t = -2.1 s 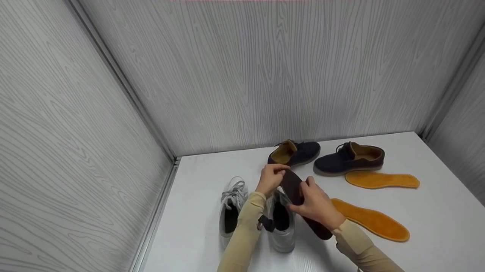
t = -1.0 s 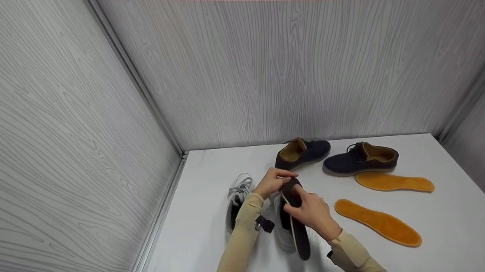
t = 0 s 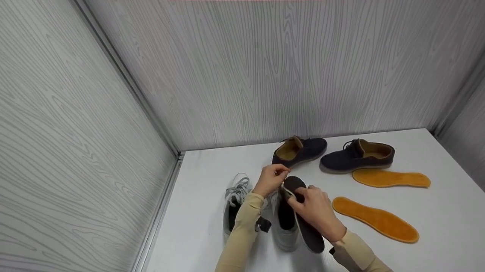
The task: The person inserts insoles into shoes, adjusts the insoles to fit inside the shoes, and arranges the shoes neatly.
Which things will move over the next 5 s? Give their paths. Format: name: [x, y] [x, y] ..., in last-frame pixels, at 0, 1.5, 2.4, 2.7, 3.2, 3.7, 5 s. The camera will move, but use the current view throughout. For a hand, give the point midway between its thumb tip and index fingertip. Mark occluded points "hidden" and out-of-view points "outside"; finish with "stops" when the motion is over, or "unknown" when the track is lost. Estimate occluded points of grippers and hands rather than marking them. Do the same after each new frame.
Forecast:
dark brown insole: [303, 215] [294, 234] [287, 222] [286, 219] hidden hidden hidden
left hand: [286, 168] [276, 188] stops
right hand: [290, 194] [283, 219] [278, 223] [279, 228] [277, 214] [280, 223] [282, 220]

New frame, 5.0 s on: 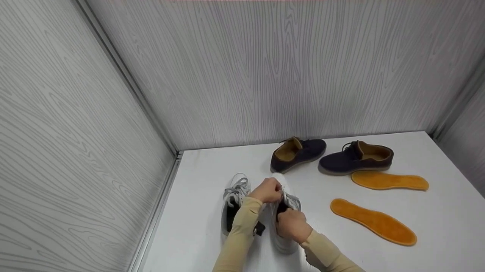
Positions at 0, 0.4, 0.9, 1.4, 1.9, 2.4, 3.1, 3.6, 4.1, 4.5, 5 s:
right hand: [279, 221] [283, 222] [282, 221] [282, 217] [282, 219] [282, 216] [282, 218] [279, 214] [279, 215] [280, 215] [286, 210]

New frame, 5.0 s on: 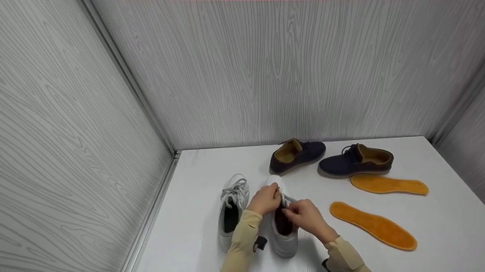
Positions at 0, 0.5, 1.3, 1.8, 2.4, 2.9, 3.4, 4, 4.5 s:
white sneaker: [283, 215] [282, 215] [282, 215] [281, 215] [265, 211] [261, 212] [260, 212] [255, 205] [251, 192]
white sneaker: [233, 212] [233, 212] [233, 212] [233, 212] [232, 211] [232, 211] [234, 211] [229, 204] [226, 192]
left hand: [274, 191] [268, 203] [271, 207] [269, 209] [249, 205] [245, 210] [247, 209] [241, 201] [237, 187]
right hand: [285, 211] [288, 212] [288, 214] [288, 212] [271, 208] [267, 210] [267, 212] [260, 203] [256, 190]

